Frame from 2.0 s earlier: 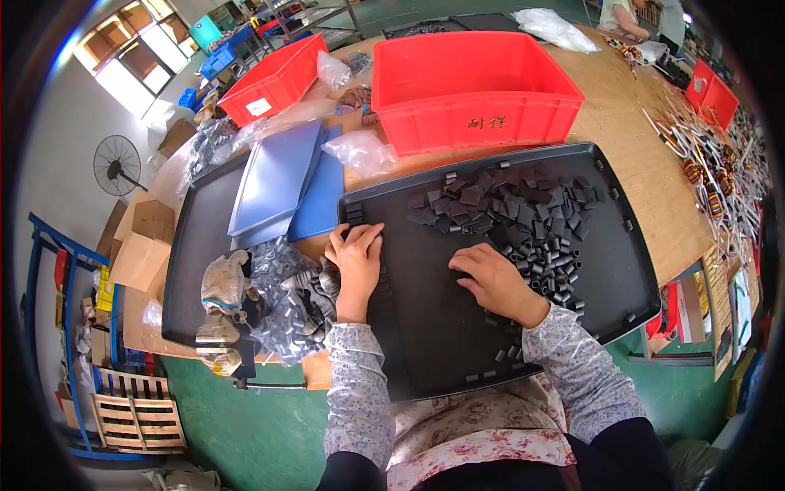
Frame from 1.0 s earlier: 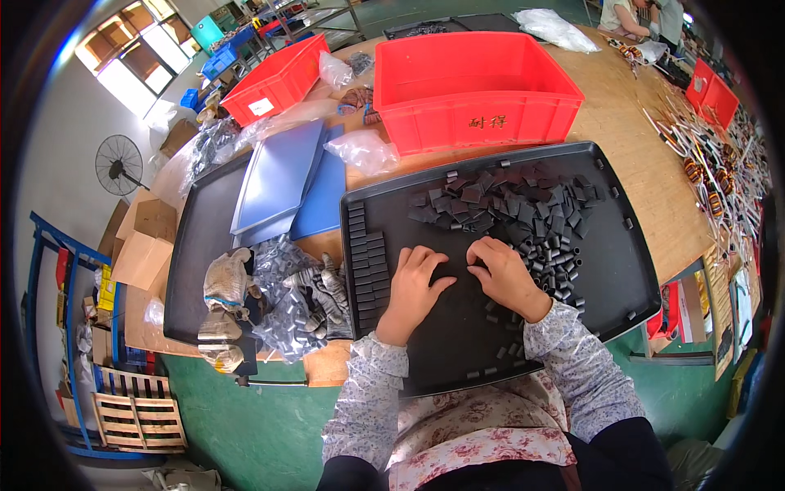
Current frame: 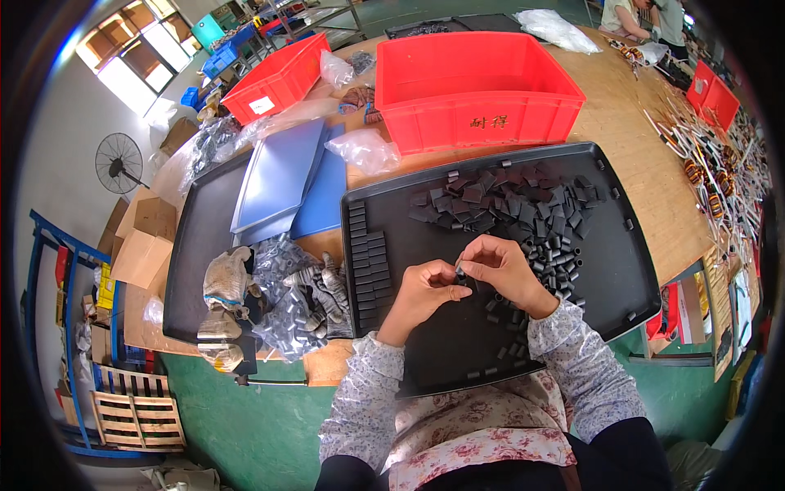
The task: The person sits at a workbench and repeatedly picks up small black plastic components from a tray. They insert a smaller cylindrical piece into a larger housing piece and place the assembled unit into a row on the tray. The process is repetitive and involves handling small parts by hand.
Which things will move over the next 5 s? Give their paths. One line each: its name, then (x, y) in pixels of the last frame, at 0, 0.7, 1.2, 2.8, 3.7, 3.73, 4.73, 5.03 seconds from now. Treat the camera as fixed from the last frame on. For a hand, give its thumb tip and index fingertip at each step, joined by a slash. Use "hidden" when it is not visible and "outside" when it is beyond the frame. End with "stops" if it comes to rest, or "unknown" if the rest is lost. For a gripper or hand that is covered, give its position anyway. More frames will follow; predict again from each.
black flat plastic sleeve: (454, 280) (431, 243) hidden (377, 228) stops
black flat plastic sleeve: hidden hidden hidden hidden (442, 269) (442, 269) (457, 279) (457, 281)
left hand: (464, 290)/(460, 278) (429, 250)/(431, 230) (382, 241)/(389, 222) (460, 289)/(455, 269) (457, 276)/(455, 261) (456, 275)/(455, 261) (467, 287)/(465, 278) (468, 289)/(469, 276)
right hand: (465, 265)/(466, 262) (470, 259)/(472, 252) (484, 255)/(488, 248) (481, 274)/(481, 263) (483, 267)/(477, 253) (483, 267)/(477, 253) (468, 266)/(465, 256) (466, 268)/(463, 261)

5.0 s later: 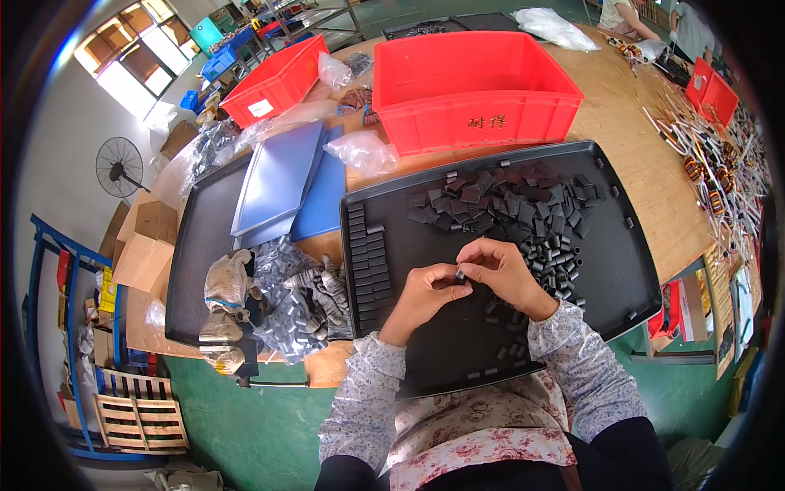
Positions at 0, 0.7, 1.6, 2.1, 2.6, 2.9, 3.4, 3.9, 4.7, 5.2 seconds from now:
black flat plastic sleeve: (454, 281) (452, 275) hidden hidden (373, 222) stops
left hand: (466, 289)/(466, 276) (455, 273)/(462, 265) (378, 224)/(383, 211) (380, 230)/(385, 215) (434, 229)/(429, 199) (436, 255)/(443, 234) (445, 276)/(447, 257) (457, 280)/(442, 279) (468, 285)/(459, 279) (461, 273)/(462, 266)
right hand: (462, 269)/(460, 261) (463, 274)/(454, 259) (470, 269)/(466, 238) (465, 265)/(460, 230) (466, 259)/(459, 232) (469, 266)/(462, 246) (472, 269)/(465, 254) stops

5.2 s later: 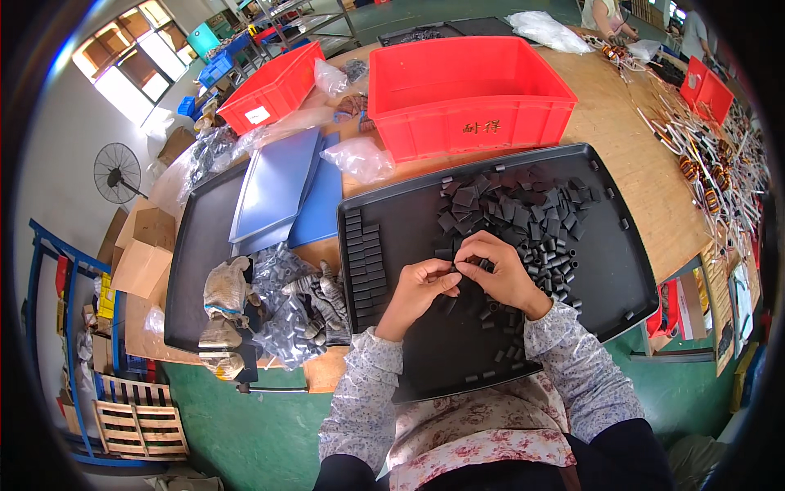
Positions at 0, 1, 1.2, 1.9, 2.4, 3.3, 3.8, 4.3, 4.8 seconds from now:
black flat plastic sleeve: (449, 271) hidden hidden (369, 221) stops
black flat plastic sleeve: hidden hidden hidden (450, 279) (458, 279) (390, 226) (380, 220) (369, 214) (369, 214)
left hand: (458, 277)/(459, 271) (374, 227)/(379, 214) (378, 233)/(380, 216) (457, 285)/(452, 289) (464, 284)/(457, 281) (388, 235)/(395, 212) (365, 224)/(377, 207) (450, 308)/(446, 289) (450, 315)/(446, 298)
right hand: (462, 265)/(460, 260) (467, 253)/(468, 250) (467, 252)/(468, 247) (471, 284)/(469, 272) (465, 260)/(469, 257) (460, 277)/(462, 265) (457, 292)/(454, 279) (465, 276)/(462, 269) (464, 274)/(465, 264)

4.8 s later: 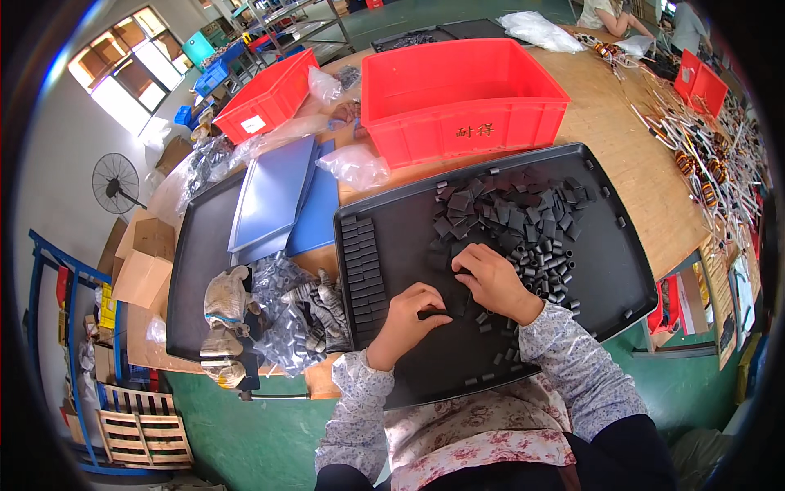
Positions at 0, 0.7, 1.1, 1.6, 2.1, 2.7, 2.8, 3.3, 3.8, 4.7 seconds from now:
black flat plastic sleeve: (432, 313) (444, 299) (440, 298) (436, 283) hidden hidden hidden (363, 216) stops
left hand: (448, 319)/(443, 302) (451, 299)/(446, 294) (445, 306)/(447, 298) (432, 293)/(439, 278) (360, 216)/(374, 201) (371, 236)/(381, 217) (401, 252)/(408, 232) (452, 300)/(450, 287) (461, 305)/(455, 293) (454, 307)/(453, 299)
right hand: (461, 278)/(461, 268) (451, 281)/(455, 274) (448, 296)/(445, 287) (447, 293)/(443, 273) (445, 319)/(436, 301) (446, 315)/(437, 302) (446, 308)/(438, 295) (453, 276)/(452, 266) (476, 271)/(472, 262) (455, 285)/(456, 280)

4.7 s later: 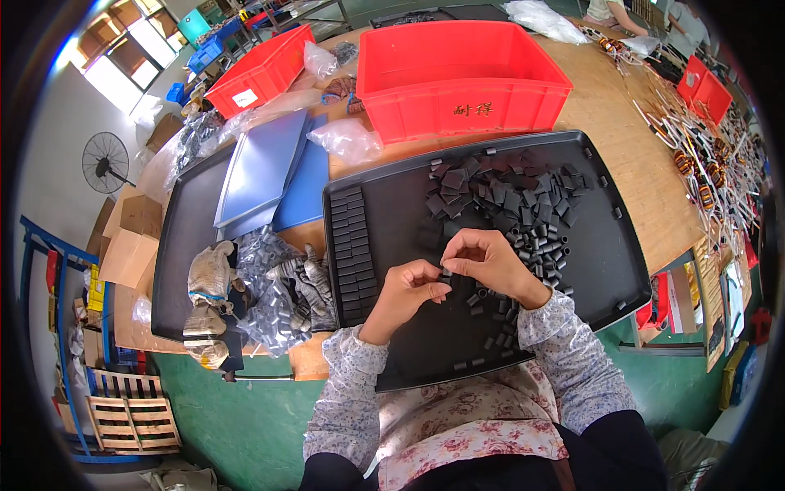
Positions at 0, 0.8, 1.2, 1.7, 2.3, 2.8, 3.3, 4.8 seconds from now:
black flat plastic sleeve: (443, 280) (441, 277) (441, 275) (443, 277) (439, 269) (439, 269) (439, 272) (432, 263)
left hand: (445, 288)/(444, 280) (445, 285)/(444, 277) (445, 285)/(445, 279) (445, 284)/(446, 278) (438, 272)/(444, 268) (438, 271)/(446, 267) (441, 273)/(443, 266) (439, 273)/(427, 269)
right hand: (447, 265)/(449, 260) (453, 267)/(452, 260) (450, 270)/(455, 263) (458, 271)/(455, 264) (450, 268)/(449, 253) (450, 266)/(451, 253) (454, 272)/(453, 260) (471, 259)/(462, 241)

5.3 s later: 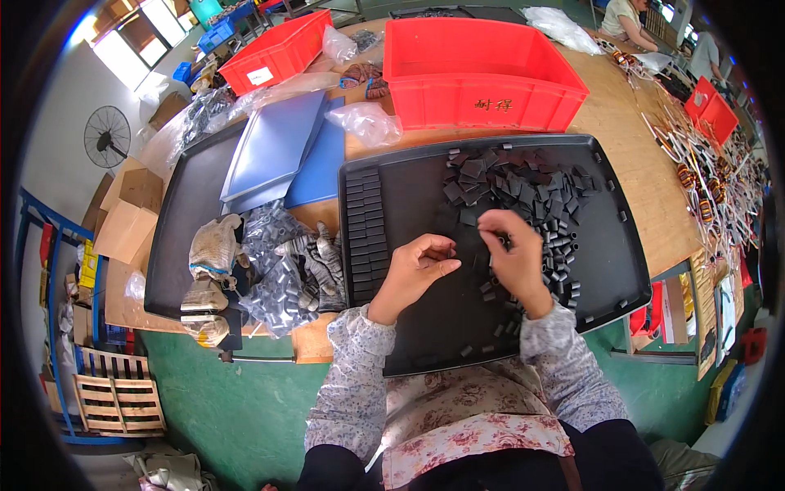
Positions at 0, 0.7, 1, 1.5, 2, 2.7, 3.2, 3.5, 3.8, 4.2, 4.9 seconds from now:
black flat plastic sleeve: (446, 253) (452, 267) (466, 280) (472, 293) (472, 288) hidden hidden hidden hidden hidden hidden
left hand: (457, 266)/(453, 246) (461, 276)/(455, 265) (469, 290)/(465, 278) (479, 305)/(473, 292) (479, 299)/(475, 288) (434, 360)/(436, 346) (431, 355)/(437, 342) (453, 329)/(454, 304) (453, 328)/(446, 323) (458, 331)/(458, 317) (437, 334)/(439, 317)
right hand: (491, 237)/(493, 220) (477, 358)/(461, 351) (486, 297)/(492, 292) (487, 286)/(491, 282) (483, 293)/(484, 280) (498, 312)/(496, 280) (495, 308)/(492, 276) (494, 294)/(494, 276) (481, 302)/(477, 286) (476, 313)/(481, 300) (476, 300)/(474, 279)

